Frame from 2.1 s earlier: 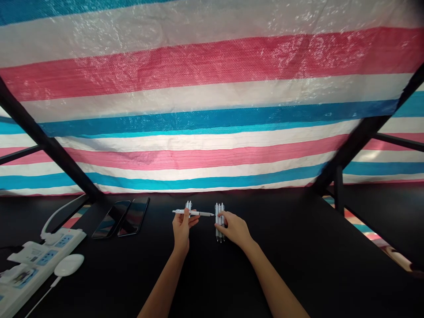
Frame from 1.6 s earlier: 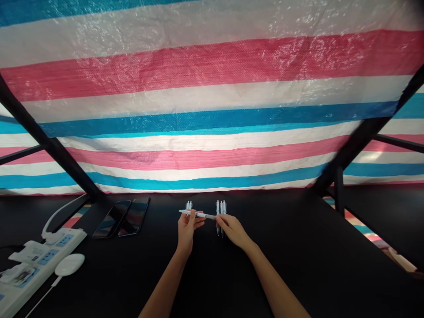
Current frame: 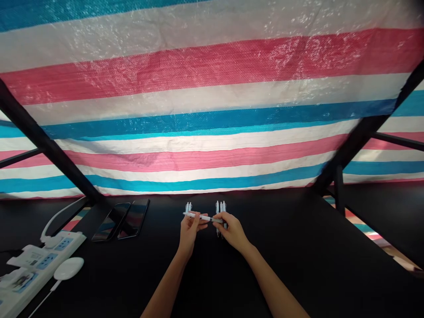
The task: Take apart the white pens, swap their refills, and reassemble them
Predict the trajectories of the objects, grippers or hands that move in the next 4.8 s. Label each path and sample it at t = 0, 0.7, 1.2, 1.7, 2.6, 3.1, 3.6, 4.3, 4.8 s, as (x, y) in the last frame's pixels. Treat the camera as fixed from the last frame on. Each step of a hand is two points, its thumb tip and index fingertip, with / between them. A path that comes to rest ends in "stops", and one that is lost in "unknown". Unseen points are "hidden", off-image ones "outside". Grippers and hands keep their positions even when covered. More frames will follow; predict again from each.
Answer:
white pen with grey grip: (203, 217) (205, 216) (191, 214) (191, 214) (194, 215) (202, 216) (206, 216) (208, 216) (208, 219)
left hand: (200, 212)/(200, 214) (201, 214)/(201, 211) (184, 208)/(185, 214) (185, 208)/(187, 214) (189, 208)/(191, 215) (196, 210)/(198, 215) (201, 212)/(201, 215) (203, 214)/(204, 214) (199, 212)/(205, 216)
right hand: (215, 222)/(213, 221) (216, 220)/(214, 219) (219, 217)/(217, 216) (222, 214)/(219, 213) (218, 218)/(216, 215) (216, 220)/(214, 217) (217, 219)/(214, 216) (219, 216)/(218, 222) (219, 215)/(221, 227)

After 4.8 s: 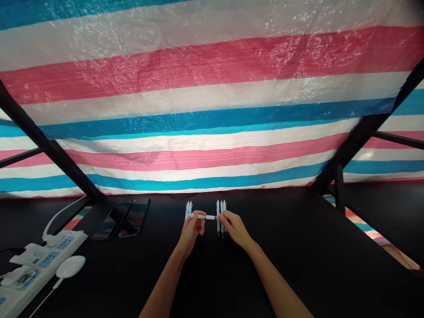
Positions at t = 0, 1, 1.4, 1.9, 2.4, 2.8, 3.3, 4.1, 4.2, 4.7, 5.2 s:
white pen with grey grip: (209, 217) (207, 215) (207, 215) (206, 215) (204, 214) (204, 215) (204, 215) (200, 215) (198, 218) (195, 229) (194, 235)
left hand: (199, 211)/(206, 214) (197, 209)/(199, 213) (197, 210)/(199, 213) (196, 209)/(198, 213) (195, 209)/(197, 212) (195, 209)/(197, 213) (196, 209)/(198, 213) (194, 209)/(198, 211) (193, 209)/(197, 214) (187, 205)/(192, 224) (189, 208)/(186, 226)
right hand: (220, 214)/(221, 225) (220, 216)/(220, 211) (223, 213)/(221, 218) (223, 212)/(221, 216) (222, 213)/(221, 217) (222, 213)/(223, 222) (222, 213)/(225, 223) (217, 216)/(217, 226) (221, 212)/(218, 220) (230, 204)/(226, 214) (231, 203)/(226, 214)

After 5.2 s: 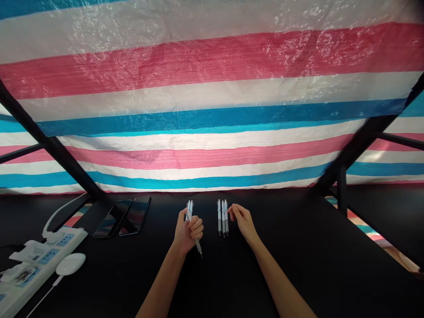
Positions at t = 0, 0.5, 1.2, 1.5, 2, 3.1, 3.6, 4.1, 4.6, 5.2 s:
white pen with grey grip: (195, 235) (197, 227) (194, 234) (196, 227) (198, 218) (194, 214) stops
white pen with grey grip: (219, 218) (219, 218) (219, 218) (219, 218) (219, 218) (219, 218) (219, 217) (221, 217) (210, 219) (209, 222)
left hand: (190, 207)/(187, 226) (187, 205)/(194, 219) (188, 208)/(185, 226) (190, 208)/(194, 214) (202, 215)/(198, 210) (200, 218)/(200, 208) (206, 218)/(206, 211) (204, 218)/(207, 211) (203, 212)/(205, 202) (202, 212)/(202, 211)
right hand: (232, 203)/(228, 214) (233, 203)/(228, 214) (232, 204)/(228, 214) (232, 204)/(228, 214) (232, 203)/(228, 214) (218, 223)/(216, 221) (219, 222)/(215, 222) (222, 217)/(218, 215) (218, 222)/(210, 221) (215, 227)/(215, 238)

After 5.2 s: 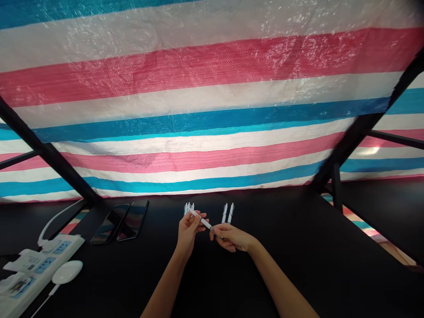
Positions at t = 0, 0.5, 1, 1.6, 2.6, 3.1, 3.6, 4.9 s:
white pen with grey grip: (206, 223) (204, 221) (201, 219) (196, 217) stops
left hand: (200, 214)/(200, 212) (200, 214)/(200, 212) (196, 212)/(195, 213) (191, 210)/(190, 213) (192, 210)/(190, 212) (196, 211)/(191, 212) (196, 211)/(192, 213) (192, 210)/(190, 212)
right hand: (213, 228)/(213, 239) (211, 226)/(212, 237) (210, 226)/(211, 230) (212, 223)/(214, 228) (214, 218)/(213, 228) (214, 219)/(214, 217) stops

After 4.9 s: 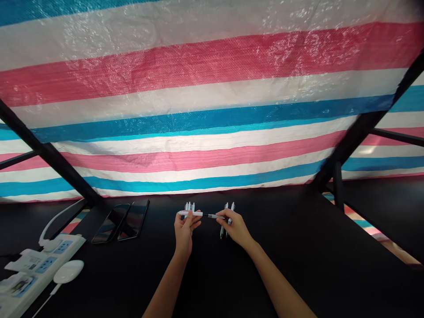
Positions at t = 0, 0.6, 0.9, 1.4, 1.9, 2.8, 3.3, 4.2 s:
white pen with grey grip: (198, 214) (189, 211) (190, 212) (192, 213) (196, 214) (202, 216) (202, 217) (199, 215)
left hand: (193, 209)/(190, 212) (183, 207)/(179, 211) (185, 207)/(181, 211) (188, 208)/(184, 212) (191, 209)/(187, 212) (198, 211)/(194, 213) (199, 211)/(194, 212) (195, 210)/(191, 212)

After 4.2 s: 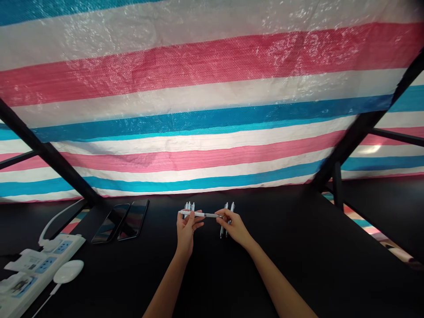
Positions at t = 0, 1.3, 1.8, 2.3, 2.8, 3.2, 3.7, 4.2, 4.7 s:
white pen with grey grip: (199, 215) (200, 215) (200, 215) (201, 216) (201, 217) (200, 217) (201, 219) (191, 220) (187, 228)
left hand: (195, 209)/(191, 211) (196, 210)/(191, 210) (197, 210)/(191, 210) (198, 210)/(194, 207) (197, 211)/(193, 203) (198, 211)/(193, 208) (199, 211)/(195, 209) (187, 207)/(188, 206) (176, 205)/(179, 227)
right hand: (216, 217)/(214, 216) (217, 217)/(217, 225) (214, 222)/(214, 222) (212, 226)/(215, 226) (211, 223)/(210, 228) (211, 225)/(212, 230) (211, 227)/(215, 238) (214, 217)/(213, 227) (218, 214)/(215, 224)

